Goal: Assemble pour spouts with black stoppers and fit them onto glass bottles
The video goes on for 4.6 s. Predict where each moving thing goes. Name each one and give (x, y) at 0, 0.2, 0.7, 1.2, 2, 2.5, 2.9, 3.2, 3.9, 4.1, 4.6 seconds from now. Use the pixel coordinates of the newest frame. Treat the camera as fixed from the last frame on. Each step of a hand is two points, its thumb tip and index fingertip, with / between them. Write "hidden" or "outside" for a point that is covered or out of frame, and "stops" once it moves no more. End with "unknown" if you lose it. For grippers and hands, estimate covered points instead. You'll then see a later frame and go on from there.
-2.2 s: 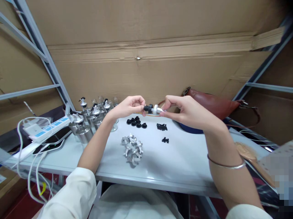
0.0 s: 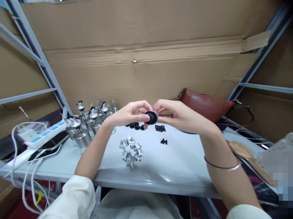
silver pour spout: (156, 116) (160, 114) (154, 108) (152, 111) (150, 112) (150, 112) (151, 113) (149, 114) (149, 116) (151, 115) (147, 110)
black ribbed stopper: (151, 118) (154, 116) (153, 113) (151, 115) (150, 117) (150, 117) (151, 118) (149, 119) (149, 120) (150, 119) (148, 114)
left hand: (152, 119)/(151, 115) (155, 116)/(152, 111) (157, 119)/(151, 110) (151, 120)/(149, 111) (147, 123)/(149, 112) (147, 123)/(148, 112) (146, 124)/(146, 112) (145, 125)/(146, 112) (149, 126)/(145, 122) (147, 123)/(146, 124) (145, 121)/(144, 115)
right hand: (153, 119)/(156, 118) (158, 109)/(158, 112) (154, 119)/(153, 114) (154, 119)/(150, 114) (153, 121)/(149, 118) (154, 121)/(152, 116) (154, 122)/(153, 117) (151, 123)/(152, 118) (152, 125)/(153, 119) (153, 120)/(157, 117) (152, 120)/(151, 112)

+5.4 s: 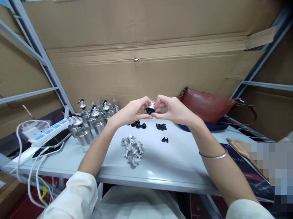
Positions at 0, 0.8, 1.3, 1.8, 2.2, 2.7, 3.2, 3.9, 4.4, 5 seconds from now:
silver pour spout: (152, 106) (156, 121) (149, 130) (149, 124) (151, 122) (156, 123) (156, 122) (155, 115) (155, 116) (152, 117)
black ribbed stopper: (150, 111) (155, 124) (146, 133) (146, 126) (149, 125) (152, 127) (151, 125) (151, 119) (150, 120) (147, 120)
small black spout lever: hidden (166, 128) (166, 127) (164, 118) (162, 121) (163, 119) (162, 119) (159, 110) (160, 111) (157, 114)
left hand: (152, 118)/(150, 109) (155, 130)/(157, 123) (143, 136)/(150, 133) (144, 130)/(151, 127) (147, 128)/(155, 126) (152, 131)/(158, 128) (151, 130)/(158, 126) (152, 126)/(155, 117) (151, 127)/(155, 118) (148, 125)/(153, 118)
right hand: (151, 116)/(158, 110) (162, 124)/(162, 122) (167, 126)/(166, 126) (165, 116)/(166, 116) (159, 118)/(163, 117) (159, 115)/(164, 115) (157, 114)/(162, 115) (160, 115)/(154, 107) (161, 115)/(159, 108) (159, 115)/(159, 111)

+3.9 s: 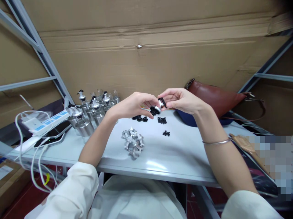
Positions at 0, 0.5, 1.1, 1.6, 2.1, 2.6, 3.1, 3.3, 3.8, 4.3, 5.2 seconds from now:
silver pour spout: (159, 107) (159, 108) (156, 109) (155, 106) (153, 123) (152, 135) (153, 136) (153, 135) stops
black ribbed stopper: (154, 111) (154, 113) (150, 112) (150, 111) (150, 129) (150, 141) (151, 141) (151, 140) (150, 139) stops
small black spout lever: (163, 102) (164, 103) (161, 106) (160, 102) (156, 120) (154, 132) (155, 134) (156, 133) (156, 131) (155, 129) (157, 129)
left hand: (155, 119)/(158, 109) (154, 120)/(159, 110) (151, 118)/(157, 111) (151, 117)/(157, 109) (152, 135)/(155, 127) (152, 146)/(155, 139) (153, 146)/(156, 138) (153, 146)/(155, 138) (152, 143)/(154, 135) (151, 143)/(154, 136) (150, 140)/(154, 137)
right hand: (164, 107)/(158, 99) (165, 107)/(163, 100) (163, 107)/(163, 103) (163, 104)/(159, 100) (155, 120)/(155, 116) (154, 132)/(153, 128) (155, 133)/(157, 130) (155, 133)/(158, 129) (154, 129)/(156, 126) (154, 125)/(156, 124) (153, 125)/(156, 127)

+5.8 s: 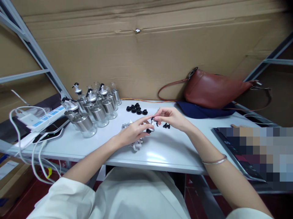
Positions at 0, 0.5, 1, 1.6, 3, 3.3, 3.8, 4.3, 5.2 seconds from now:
right hand: (153, 118)/(156, 119) (153, 117)/(154, 117) (152, 116)/(154, 117) (152, 116)/(154, 117) (153, 119)/(155, 119) (154, 116)/(156, 116) (153, 118)/(154, 119) (153, 120)/(153, 120) (159, 125)/(155, 119)

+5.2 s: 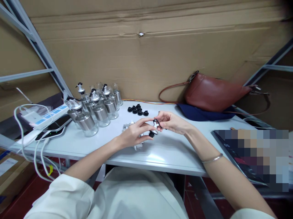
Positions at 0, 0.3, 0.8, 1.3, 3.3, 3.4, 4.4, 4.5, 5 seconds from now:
silver pour spout: (155, 128) (155, 127) (156, 129) (144, 129) hidden hidden hidden hidden (148, 110)
black ribbed stopper: (152, 134) (152, 134) (153, 136) (143, 135) hidden hidden hidden hidden (154, 112)
small black spout lever: (157, 123) (158, 122) (157, 123) hidden hidden hidden hidden hidden (153, 105)
left hand: (152, 138)/(156, 130) (152, 139)/(156, 130) (155, 139)/(157, 130) (149, 117)/(150, 116) (149, 140)/(148, 138) (154, 133)/(155, 129) (157, 126)/(153, 123) (156, 123)/(153, 120) (148, 112)/(144, 108)
right hand: (160, 125)/(157, 120) (161, 125)/(157, 120) (157, 129)/(155, 123) (146, 127)/(146, 122) unknown

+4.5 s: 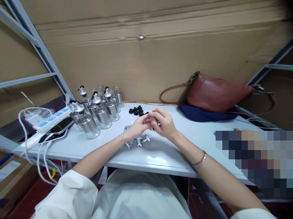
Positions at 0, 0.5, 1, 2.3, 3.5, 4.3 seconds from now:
silver pour spout: hidden (150, 112) (150, 118) (149, 116) (148, 116) (154, 118)
black ribbed stopper: hidden (156, 114) hidden (150, 121) hidden (159, 121)
small black spout lever: hidden (155, 106) (148, 112) (148, 110) (146, 109) (152, 114)
left hand: (158, 125)/(155, 121) (150, 113)/(146, 109) (150, 116)/(145, 110) (149, 113)/(144, 109) (146, 111)/(143, 109) (151, 115)/(147, 114)
right hand: (154, 117)/(147, 118) (156, 108)/(154, 104) (151, 113)/(147, 111) (153, 111)/(148, 112) (147, 117)/(146, 109) (150, 119)/(155, 114)

